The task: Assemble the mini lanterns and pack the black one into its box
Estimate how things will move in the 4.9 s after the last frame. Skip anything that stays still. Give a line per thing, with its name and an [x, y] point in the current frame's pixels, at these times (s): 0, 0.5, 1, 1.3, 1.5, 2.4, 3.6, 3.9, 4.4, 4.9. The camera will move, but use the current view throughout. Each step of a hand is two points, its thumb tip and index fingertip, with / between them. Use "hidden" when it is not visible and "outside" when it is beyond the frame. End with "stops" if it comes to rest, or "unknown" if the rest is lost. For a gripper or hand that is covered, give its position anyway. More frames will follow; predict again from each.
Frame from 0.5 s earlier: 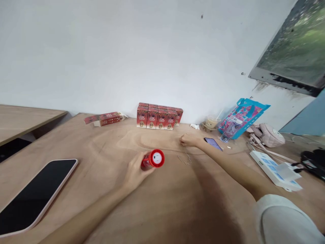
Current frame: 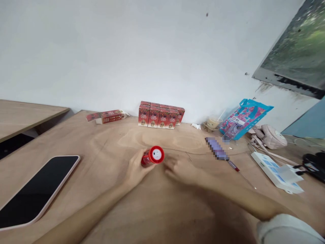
red mini lantern: [152, 156] [152, 157] [153, 158] [153, 159] [153, 158] [153, 158] [146, 153] [146, 151] [143, 149] [143, 149]
thin wire lantern handle: [187, 157] [187, 157] hidden hidden hidden hidden [184, 159] [179, 154] [159, 154] [160, 152]
left hand: [155, 162]/[151, 152] [155, 163]/[151, 152] [155, 165]/[154, 153] [155, 165]/[153, 152] [156, 165]/[154, 152] [157, 165]/[153, 152] [150, 154]/[143, 150] [146, 148]/[143, 146] [141, 145]/[142, 144] [143, 146]/[142, 145]
right hand: [167, 175]/[165, 167] outside [162, 151]/[159, 153] [162, 153]/[160, 154] [162, 153]/[158, 155] [163, 155]/[159, 154] [189, 163]/[189, 165] [184, 153]/[184, 155] [163, 148]/[164, 149] [163, 146]/[163, 149]

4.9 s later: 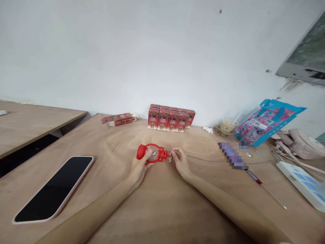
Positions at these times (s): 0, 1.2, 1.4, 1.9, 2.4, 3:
left hand: [152, 150]/[151, 149] [154, 152]/[153, 150] [154, 152]/[153, 150] [155, 154]/[153, 151] [155, 155]/[147, 153] [148, 149]/[145, 149]
right hand: [172, 151]/[173, 153] [175, 153]/[172, 155] [176, 153]/[173, 155] [175, 155]/[172, 156] [172, 154]/[171, 156] [171, 169]/[166, 165]

